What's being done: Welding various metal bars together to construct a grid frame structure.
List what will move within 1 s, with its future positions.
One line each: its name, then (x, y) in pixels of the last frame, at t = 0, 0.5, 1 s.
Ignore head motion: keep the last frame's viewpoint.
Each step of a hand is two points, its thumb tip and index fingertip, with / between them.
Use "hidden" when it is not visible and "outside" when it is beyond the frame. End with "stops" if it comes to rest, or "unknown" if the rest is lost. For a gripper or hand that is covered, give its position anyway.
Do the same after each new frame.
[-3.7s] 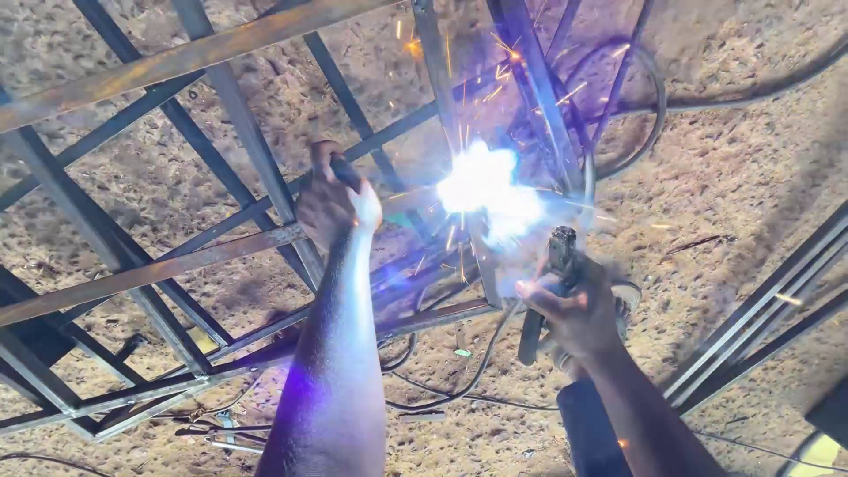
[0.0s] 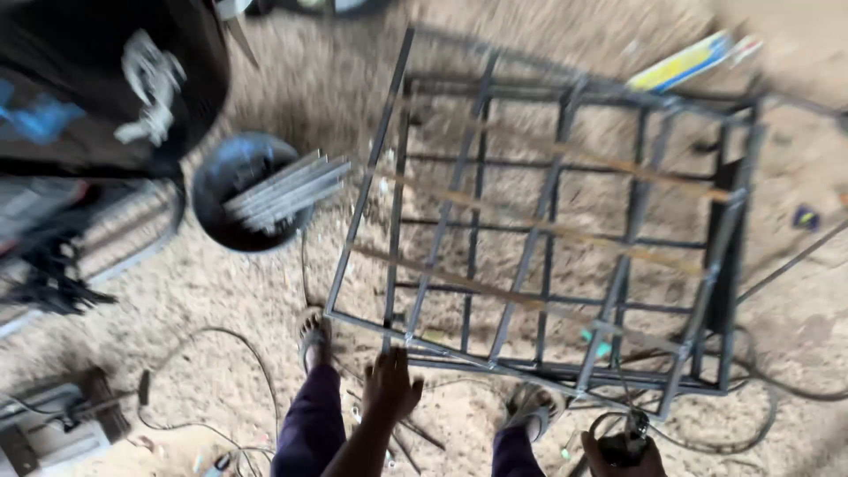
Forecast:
welding electrode holder with rod: (631, 440) (540, 388) (445, 334)
left hand: (420, 387)/(400, 352) (438, 278)/(417, 257) (433, 276)/(426, 253)

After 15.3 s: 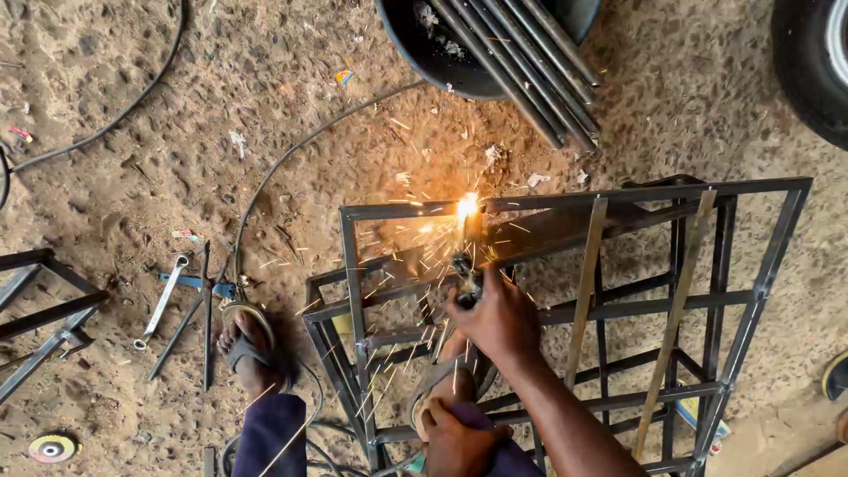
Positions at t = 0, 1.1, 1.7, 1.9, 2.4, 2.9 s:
welding electrode holder with rod: (468, 281) (494, 282) (526, 270) (549, 280) (603, 405) outside
right hand: (449, 304)/(483, 277) (466, 293)/(492, 282) (494, 278)/(517, 277) (508, 287)/(530, 285) (541, 394)/(572, 396) outside

